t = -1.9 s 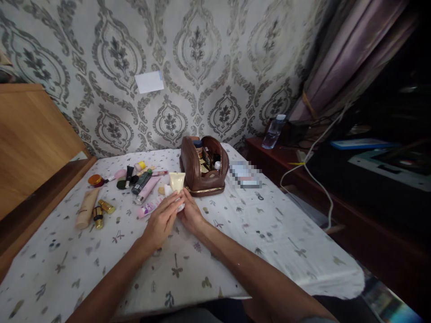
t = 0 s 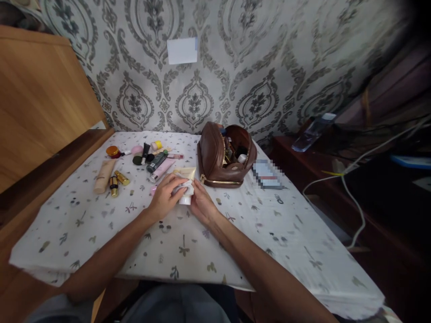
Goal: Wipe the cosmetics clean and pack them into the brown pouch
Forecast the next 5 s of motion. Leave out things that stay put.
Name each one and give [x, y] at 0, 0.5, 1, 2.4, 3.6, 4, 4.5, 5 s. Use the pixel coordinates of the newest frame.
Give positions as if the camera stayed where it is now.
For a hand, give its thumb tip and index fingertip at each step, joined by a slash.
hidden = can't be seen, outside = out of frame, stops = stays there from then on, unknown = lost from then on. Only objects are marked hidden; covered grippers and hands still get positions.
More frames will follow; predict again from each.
cream tube with white cap: [187, 183] [177, 195] [177, 197] [181, 211] [182, 208] [185, 206] hidden hidden
white wipe: [188, 188] [176, 172] [162, 189] [164, 207] [168, 212] [169, 211] [199, 215] [195, 208]
left hand: [186, 186]/[190, 181] [173, 175]/[176, 169] [175, 179]/[170, 176] [161, 209]/[168, 196] [163, 217]/[173, 200] [158, 211]/[175, 199] [197, 219]/[205, 205] [188, 208]/[196, 201]
right hand: [187, 180]/[186, 177] [179, 189]/[173, 182] [175, 198]/[178, 187] [189, 221]/[195, 209] [193, 217]/[191, 201] [194, 215]/[193, 203] [198, 212]/[195, 205] [195, 211]/[195, 203]

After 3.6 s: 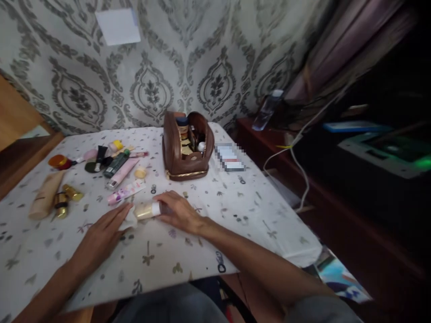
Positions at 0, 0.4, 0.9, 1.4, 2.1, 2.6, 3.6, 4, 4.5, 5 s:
cream tube with white cap: [145, 212] [147, 208] hidden hidden [146, 218] [153, 214] [146, 209] [151, 204] [163, 197] [165, 206]
white wipe: [129, 220] [129, 218] [162, 215] [157, 208] [139, 209] [149, 206] [122, 218] [130, 212] [153, 218] [155, 205]
left hand: [124, 226]/[132, 206] [118, 220]/[132, 204] [160, 220]/[167, 203] [149, 211]/[159, 200] [132, 214]/[141, 202] [147, 212]/[154, 197] [118, 231]/[133, 225] [127, 223]/[140, 217] [148, 220]/[162, 215] [153, 206]/[159, 195]
right hand: [158, 218]/[153, 201] [158, 215]/[156, 203] [164, 210]/[159, 205] [161, 211]/[159, 203] [160, 210]/[158, 202] [162, 217]/[160, 200] [158, 207]/[160, 204] [159, 212]/[158, 196] [162, 201]/[157, 192] [158, 203]/[160, 203]

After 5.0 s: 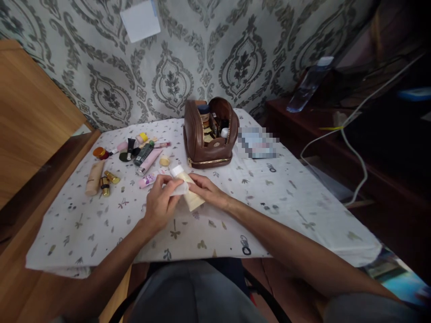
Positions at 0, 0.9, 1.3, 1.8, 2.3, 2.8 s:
cream tube with white cap: [189, 189] [182, 196] [181, 193] [185, 188] [193, 171] [198, 169]
white wipe: [179, 188] [160, 197] [163, 194] [177, 196] [178, 195] [183, 197]
left hand: [178, 188]/[183, 180] [173, 171]/[174, 180] [166, 167]/[170, 170] [172, 171]/[179, 171] [192, 186]/[187, 190] [198, 185]/[191, 197]
right hand: [183, 185]/[184, 187] [181, 201]/[174, 191] [181, 196]/[176, 186] [184, 199]/[186, 184] [193, 177]/[195, 165] [198, 176]/[194, 166]

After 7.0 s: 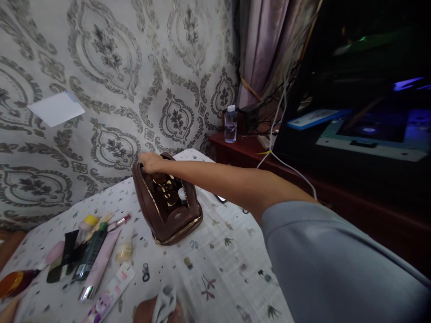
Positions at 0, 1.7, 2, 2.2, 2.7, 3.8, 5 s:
white wipe: hidden hidden hidden hidden [163, 302] outside outside
slim black tube: [69, 249] [69, 249] [69, 249] [69, 249] [69, 249] [69, 249] [117, 315]

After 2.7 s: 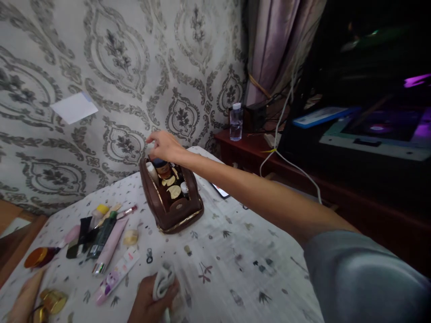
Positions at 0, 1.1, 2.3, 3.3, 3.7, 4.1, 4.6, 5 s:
white wipe: [164, 282] [52, 307] outside [80, 265] [84, 247] [74, 272] [58, 313] [72, 315]
slim black tube: [84, 230] [84, 230] [121, 292] [117, 297] [114, 309] stops
slim beige tube: [110, 212] hidden hidden hidden [87, 250] [113, 293] [112, 293] [110, 296]
left hand: [175, 283]/[171, 298] [63, 297]/[68, 296] outside/[88, 321] [103, 219]/[100, 217] [90, 260]/[91, 259] [111, 295]/[107, 290] [74, 321]/[75, 314] [83, 321]/[88, 316]
right hand: [153, 152]/[146, 144] [129, 266]/[122, 260] [108, 288]/[121, 280] [127, 282]/[125, 272] [132, 260]/[131, 257] [139, 254]/[136, 255] [143, 253]/[139, 256] [146, 255]/[140, 257]

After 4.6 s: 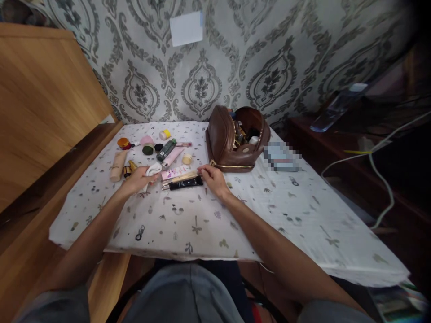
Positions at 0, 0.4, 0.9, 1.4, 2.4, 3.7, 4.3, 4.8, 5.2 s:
white wipe: [154, 170] [156, 176] [156, 176] [135, 139] [150, 153] [164, 169] [156, 163] [186, 180] [185, 161]
pink floral tube: [176, 172] [176, 172] [176, 172] [176, 172] [176, 172] [176, 172] [177, 164] [189, 167] [184, 190]
slim pale pink tube: [137, 144] [137, 144] [137, 144] [146, 146] [165, 151] [180, 169] [177, 159] hidden hidden
left hand: [164, 176]/[157, 177] [164, 181]/[160, 183] [164, 181]/[161, 182] [140, 146]/[139, 149] [156, 161]/[153, 161] [169, 172]/[164, 177] [171, 169]/[164, 170] [195, 181]/[184, 168] [196, 160]/[184, 156]
right hand: [201, 170]/[196, 171] [200, 173]/[195, 173] [193, 175]/[195, 175] [192, 178]/[191, 174] [195, 168]/[193, 171] [192, 175]/[189, 172] [191, 170]/[188, 169] [195, 163]/[186, 169] [186, 169]/[180, 183]

